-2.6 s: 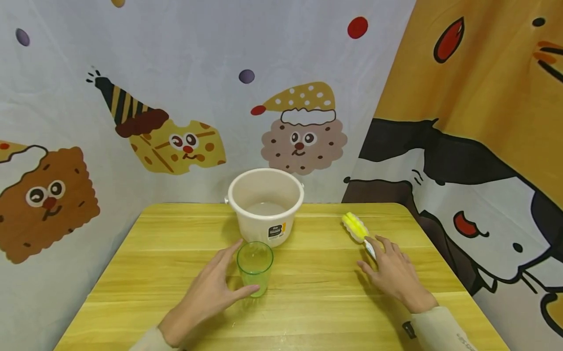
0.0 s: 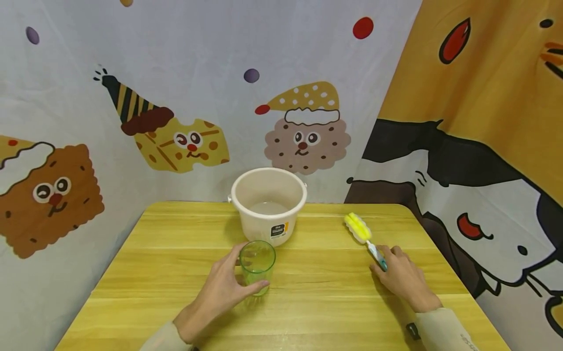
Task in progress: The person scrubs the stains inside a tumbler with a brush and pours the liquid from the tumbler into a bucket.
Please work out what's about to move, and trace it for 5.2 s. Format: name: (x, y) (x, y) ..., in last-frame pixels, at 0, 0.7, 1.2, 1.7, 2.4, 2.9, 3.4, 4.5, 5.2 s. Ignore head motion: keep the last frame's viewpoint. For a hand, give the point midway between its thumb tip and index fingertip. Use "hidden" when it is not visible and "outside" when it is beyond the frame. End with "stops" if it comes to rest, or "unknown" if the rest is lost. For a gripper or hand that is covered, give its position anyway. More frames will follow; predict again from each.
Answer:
right hand: (377, 257) (379, 258) (379, 258) (378, 261) (374, 265) (373, 268) (373, 267) (373, 265) (371, 262)

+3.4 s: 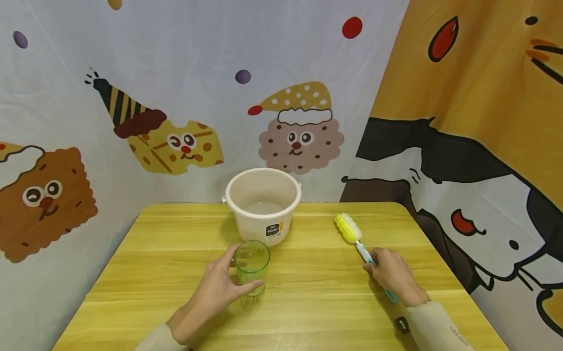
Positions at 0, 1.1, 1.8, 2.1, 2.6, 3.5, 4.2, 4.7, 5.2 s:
yellow sponge brush with blue-white handle: (362, 249) (361, 247) (359, 246) (357, 246) (354, 245) (352, 244) (348, 243) (347, 244) (343, 243)
right hand: (368, 265) (368, 263) (367, 260) (366, 259) (365, 258) (365, 255) (361, 254) (358, 253) (355, 252)

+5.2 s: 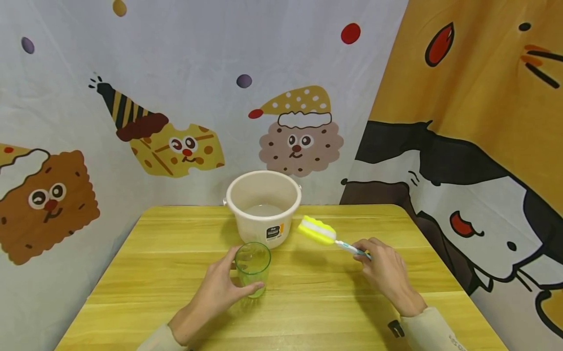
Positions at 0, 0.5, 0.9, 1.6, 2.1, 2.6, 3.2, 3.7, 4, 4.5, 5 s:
yellow sponge brush with blue-white handle: (343, 245) (341, 244) (339, 244) (336, 244) (334, 244) (331, 244) (325, 242) (321, 242) (317, 242) (311, 242) (305, 243)
right hand: (355, 254) (353, 253) (350, 253) (348, 253) (346, 253) (344, 252) (339, 250) (335, 249) (331, 248) (326, 247) (321, 245)

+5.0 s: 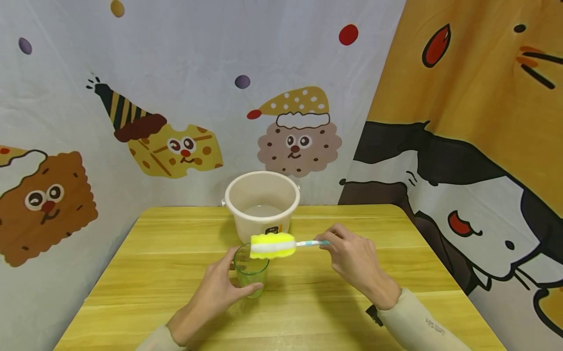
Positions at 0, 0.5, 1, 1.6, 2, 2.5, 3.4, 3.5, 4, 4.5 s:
yellow sponge brush with blue-white handle: (304, 244) (298, 240) (293, 239) (284, 236) (277, 237) (264, 243) (256, 262) stops
right hand: (320, 246) (316, 240) (314, 232) (304, 223) (289, 222) (275, 225) (265, 242) (264, 244) (259, 247) (261, 251)

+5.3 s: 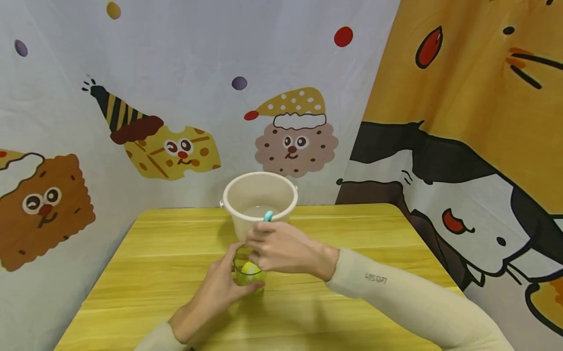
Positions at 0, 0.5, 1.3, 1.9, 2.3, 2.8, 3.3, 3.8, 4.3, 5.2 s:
right hand: (259, 251) (265, 243) (261, 239) (257, 238) (259, 235) (260, 234) (263, 233) (264, 236) (265, 236) (266, 243)

